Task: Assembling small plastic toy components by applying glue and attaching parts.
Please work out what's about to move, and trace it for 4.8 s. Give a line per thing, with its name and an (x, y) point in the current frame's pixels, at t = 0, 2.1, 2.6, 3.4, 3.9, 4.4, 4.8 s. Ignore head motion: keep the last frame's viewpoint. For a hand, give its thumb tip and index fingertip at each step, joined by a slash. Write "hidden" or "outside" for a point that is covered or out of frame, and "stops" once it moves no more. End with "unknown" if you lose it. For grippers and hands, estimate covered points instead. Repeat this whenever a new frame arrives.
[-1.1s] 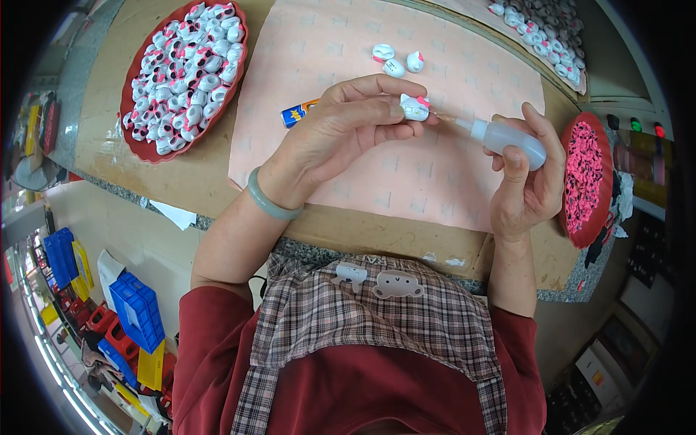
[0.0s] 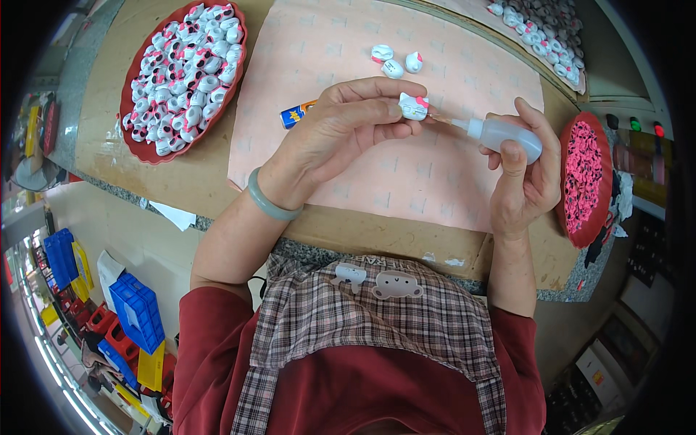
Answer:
clear plastic glue bottle: (506, 138) outside (498, 72) (479, 132) (468, 139) (462, 137) (455, 133)
white toy cat head: (413, 107) hidden (410, 100) (420, 118) (416, 116) stops
tiny pink toy sunglasses: hidden hidden (455, 60) (425, 126) (423, 126) stops
right hand: (512, 140)/(521, 102) outside (468, 61)/(462, 56) (440, 127)/(446, 119) (431, 128)/(445, 117) (430, 127)/(441, 110) (427, 130)/(438, 116)

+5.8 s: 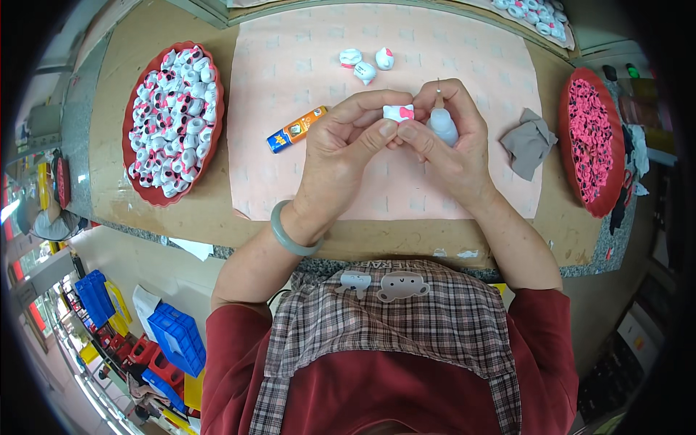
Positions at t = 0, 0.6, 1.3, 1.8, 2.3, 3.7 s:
clear plastic glue bottle: (443, 125) (441, 118) (457, 105) (458, 112) (446, 110) (512, 90)
white toy cat head: (398, 113) (395, 112) (390, 99) (276, 80) hidden hidden
white toy cat head: (350, 58) (350, 58) (350, 58) (350, 58) (350, 58) (390, 93)
tiny pink toy sunglasses: hidden hidden (392, 103) (290, 76) hidden hidden
left hand: (395, 123)/(403, 97) (392, 122)/(400, 97) (376, 101)/(395, 78) (280, 90)/(277, 63) (244, 80)/(241, 57) (382, 96)/(394, 70)
right hand: (403, 127)/(418, 104) (403, 123)/(415, 106) (438, 88)/(427, 87) (436, 94)/(430, 93) (421, 101)/(419, 98) (511, 87)/(520, 43)

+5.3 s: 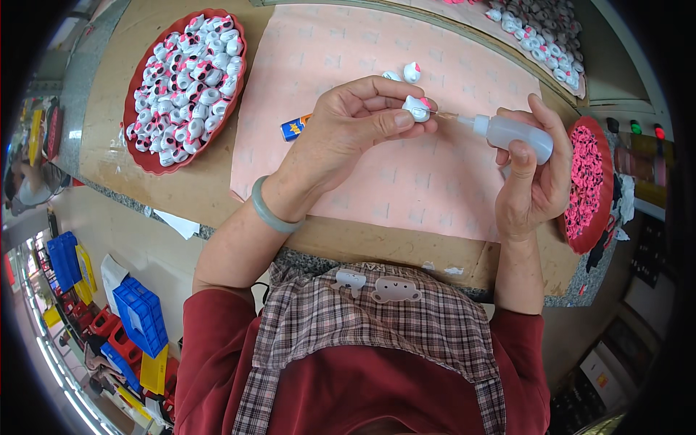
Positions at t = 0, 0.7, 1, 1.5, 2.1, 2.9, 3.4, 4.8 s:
clear plastic glue bottle: (514, 136) (507, 135) (506, 135) (511, 136) (508, 137) (510, 135) (511, 134) (489, 58)
white toy cat head: (415, 109) (415, 108) (418, 112) (417, 110) (416, 111) (415, 110) (409, 103) (433, 142)
left hand: (411, 112)/(423, 94) (410, 112)/(421, 92) (413, 115)/(425, 98) (406, 110)/(423, 96) (404, 110)/(425, 92) (400, 109)/(423, 93) (397, 104)/(418, 86) (425, 139)/(445, 130)
right hand: (519, 138)/(534, 98) (508, 138)/(523, 102) (505, 136)/(520, 101) (509, 136)/(525, 102) (512, 138)/(526, 101) unknown

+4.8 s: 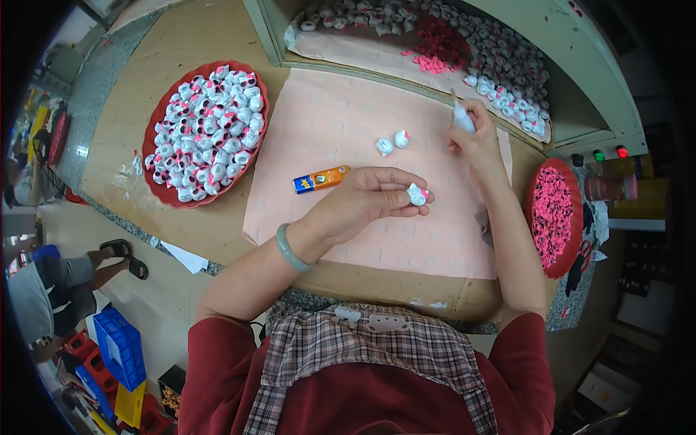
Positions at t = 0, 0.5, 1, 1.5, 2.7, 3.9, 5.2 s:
clear plastic glue bottle: (463, 120) (423, 64) (467, 80) (469, 174) (450, 195) (414, 183) (442, 188)
white toy cat head: (416, 195) (417, 190) (413, 185) (407, 176) (408, 181) (390, 176) (405, 181)
tiny pink toy sunglasses: hidden hidden hidden (441, 166) (411, 187) hidden (406, 189)
left hand: (411, 192)/(426, 185) (414, 194)/(428, 186) (408, 187)/(423, 179) (399, 175)/(412, 165) (409, 194)/(415, 172) (388, 185)/(394, 166) (400, 185)/(409, 173)
right hand: (449, 123)/(451, 109) (436, 71)/(424, 53) (440, 79)/(437, 78) (455, 163)/(450, 160) (422, 189)/(421, 185) (393, 187)/(406, 169) (417, 189)/(422, 183)

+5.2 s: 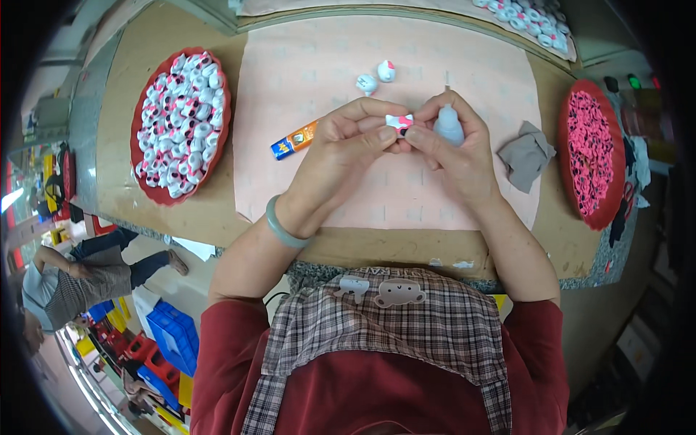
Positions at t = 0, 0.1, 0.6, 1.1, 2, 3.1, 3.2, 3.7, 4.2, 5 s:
clear plastic glue bottle: (448, 125) (452, 128) (449, 135) (460, 119) (469, 126) (465, 123) (465, 124) (459, 128) (475, 109) (518, 106)
white toy cat head: (367, 84) (367, 84) (367, 84) (367, 84) (367, 84) (367, 84) (368, 85) (384, 86) (395, 105) (398, 110)
tiny pink toy sunglasses: (402, 132) (408, 133) (411, 126) (414, 121) (411, 126) hidden hidden hidden hidden hidden
left hand: (393, 128)/(403, 112) (397, 128)/(407, 113) (404, 137)/(410, 119) (406, 133)/(416, 102) (406, 137)/(411, 108) (317, 82)/(324, 60) (352, 88)/(362, 69) (379, 95)/(387, 76) (374, 97)/(402, 85) (383, 115)/(402, 91)
right hand: (415, 130)/(422, 121) (416, 132)/(424, 123) (414, 130)/(428, 125) (428, 114)/(430, 119) (448, 113)/(441, 112) (438, 115)/(434, 114) (440, 117)/(435, 116) (450, 112)/(440, 100) (472, 103)/(467, 81) (530, 103)/(530, 62)

